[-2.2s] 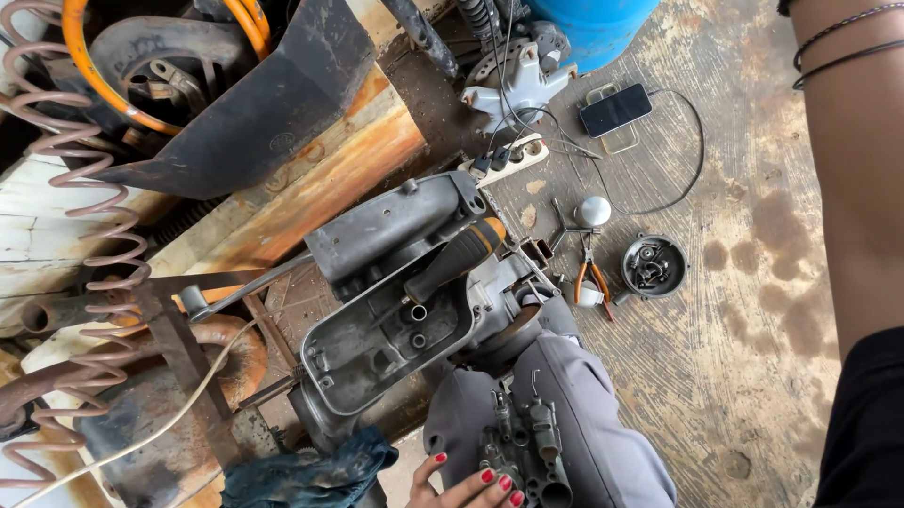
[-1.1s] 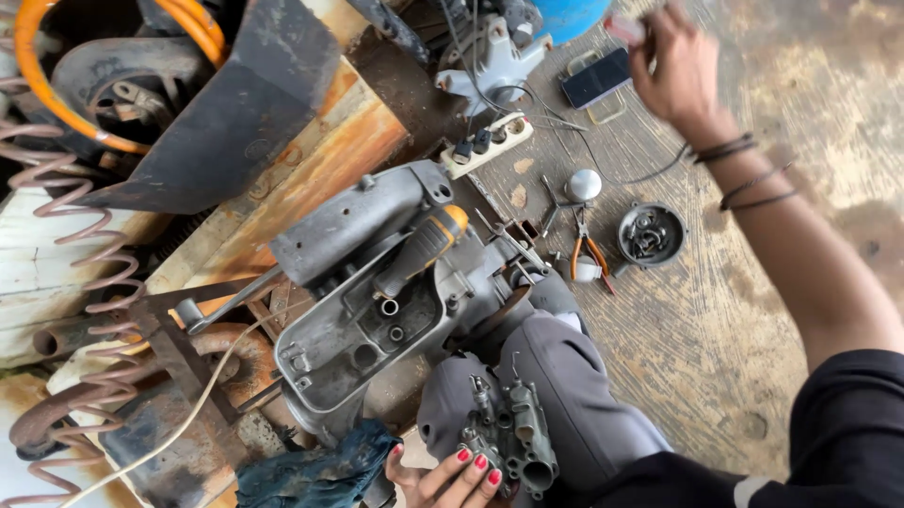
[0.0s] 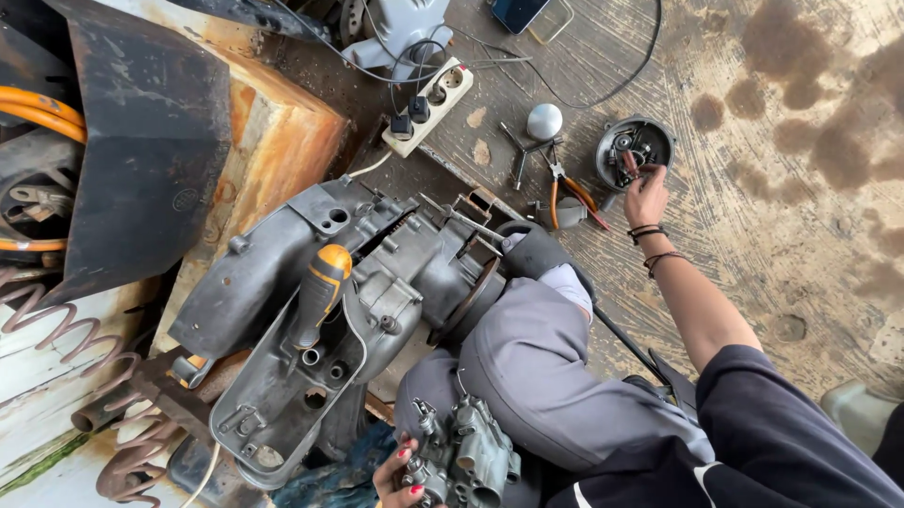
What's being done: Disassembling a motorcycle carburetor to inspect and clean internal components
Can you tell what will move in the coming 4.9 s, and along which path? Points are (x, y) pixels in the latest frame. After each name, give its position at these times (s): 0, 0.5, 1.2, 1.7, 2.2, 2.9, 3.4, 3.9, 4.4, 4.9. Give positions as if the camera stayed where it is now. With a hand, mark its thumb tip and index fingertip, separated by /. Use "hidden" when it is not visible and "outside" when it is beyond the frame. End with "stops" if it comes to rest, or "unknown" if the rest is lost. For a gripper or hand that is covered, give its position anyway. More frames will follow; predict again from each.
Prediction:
grey metal carburetor body: (463, 454) (461, 456) (465, 472) (474, 457) (468, 451) outside outside outside outside outside
round metal carburetor cap: hidden hidden hidden (648, 142) (663, 209) (578, 360) outside outside outside outside
left hand: (441, 496)/(418, 485) (411, 490)/(418, 491) (416, 479)/(400, 453) (426, 489)/(423, 477) (453, 481)/(441, 447) outside outside outside outside outside
right hand: (643, 179)/(645, 169) (639, 162)/(642, 155) (623, 147)/(634, 141) (638, 134)/(640, 138) (678, 202)/(675, 210) (594, 367)/(599, 369) outside outside outside outside

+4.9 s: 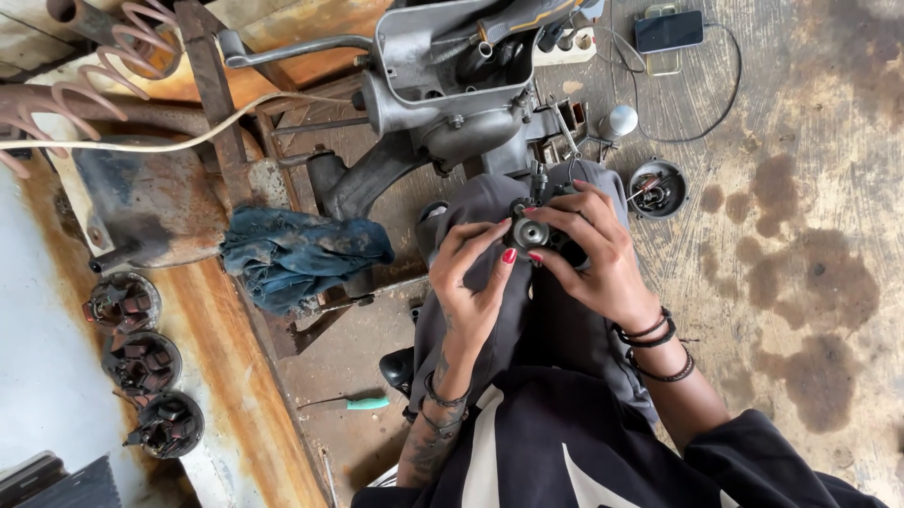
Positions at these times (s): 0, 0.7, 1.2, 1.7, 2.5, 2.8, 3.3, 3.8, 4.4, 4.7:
left hand: (512, 244)/(508, 219) (512, 246)/(509, 224) (514, 244)/(509, 222) (524, 247)/(517, 226) (516, 241)/(513, 219) (518, 241)/(510, 216) (524, 246)/(521, 225) (540, 242)/(521, 222) (538, 242)/(514, 225) (525, 245)/(500, 226)
right hand: (528, 248)/(531, 214) (536, 251)/(543, 211) (517, 254)/(529, 217) (525, 256)/(533, 220) (521, 254)/(532, 217) (522, 255)/(533, 218) (557, 259)/(557, 222) (550, 232)/(556, 208) (660, 195)/(649, 186) (637, 200)/(635, 196)

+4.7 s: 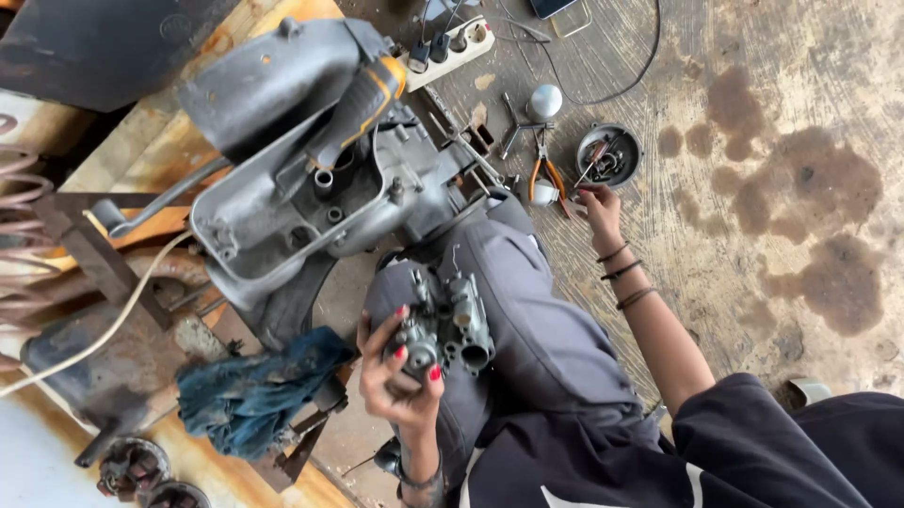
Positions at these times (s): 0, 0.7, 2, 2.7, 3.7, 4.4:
grey metal carburetor body: (445, 330) (436, 312) (439, 321) (436, 323) (409, 431) (432, 364)
small red-handled screwdriver: (596, 155) (590, 119) (445, 149) stops
round metal carburetor cap: (420, 357) (413, 344) (417, 350) (409, 354) hidden (401, 399)
left hand: (434, 364)/(403, 352) (427, 357)/(397, 349) (430, 365)/(399, 352) (422, 366)/(393, 355) (389, 418)/(377, 408) (383, 404)/(385, 372)
right hand: (581, 189)/(578, 184) (577, 162)/(584, 152) (482, 184)/(474, 176) (611, 185)/(608, 187) (597, 139)/(597, 136) (602, 144)/(600, 145)

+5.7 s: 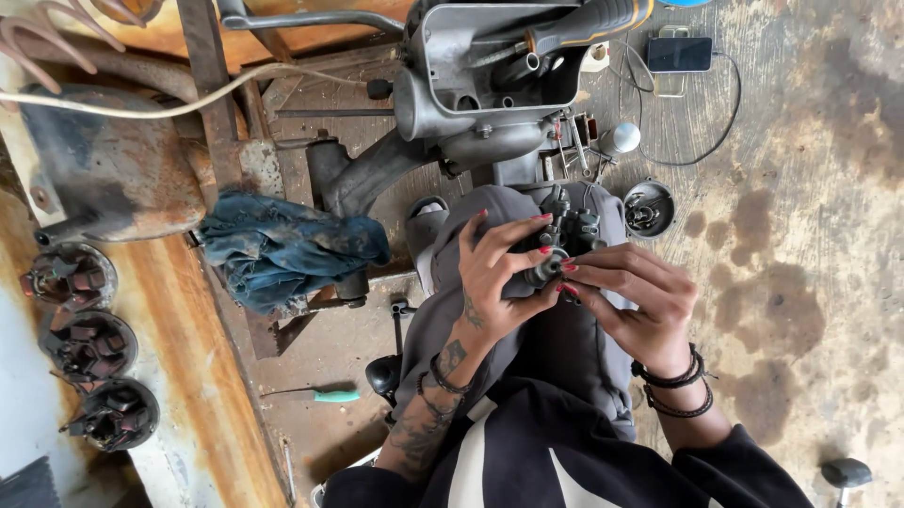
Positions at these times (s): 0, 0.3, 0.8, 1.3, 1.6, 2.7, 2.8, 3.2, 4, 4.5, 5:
grey metal carburetor body: (562, 240) (555, 242) (559, 248) (569, 256) (570, 259) (573, 242) (574, 245) (574, 257) (561, 265) stops
large black and orange screwdriver: (593, 21) (593, 21) (593, 21) (593, 21) (593, 21) (593, 21) (593, 21) (585, 32) (792, 280) (693, 317) (700, 320)
small metal screw: (564, 270) (553, 268) (554, 269) (552, 274) (547, 278) (551, 262) (553, 260) (554, 269) (549, 271) stops
left hand: (568, 276)/(553, 253) (564, 275)/(551, 255) (564, 277)/(552, 255) (562, 285)/(543, 261) (559, 291)/(539, 264) (559, 272)/(536, 249) (561, 272)/(538, 249) (563, 284)/(544, 257) (557, 277)/(542, 257) stops
right hand: (566, 274)/(565, 276) (560, 272)/(559, 271) (573, 275)/(578, 254) (593, 145)/(598, 139) (615, 191)/(616, 190) (633, 123)/(636, 116) (647, 80)/(665, 45) (613, 52)/outside (870, 345)/(875, 226) (720, 400)/(734, 277) (717, 400)/(739, 282)

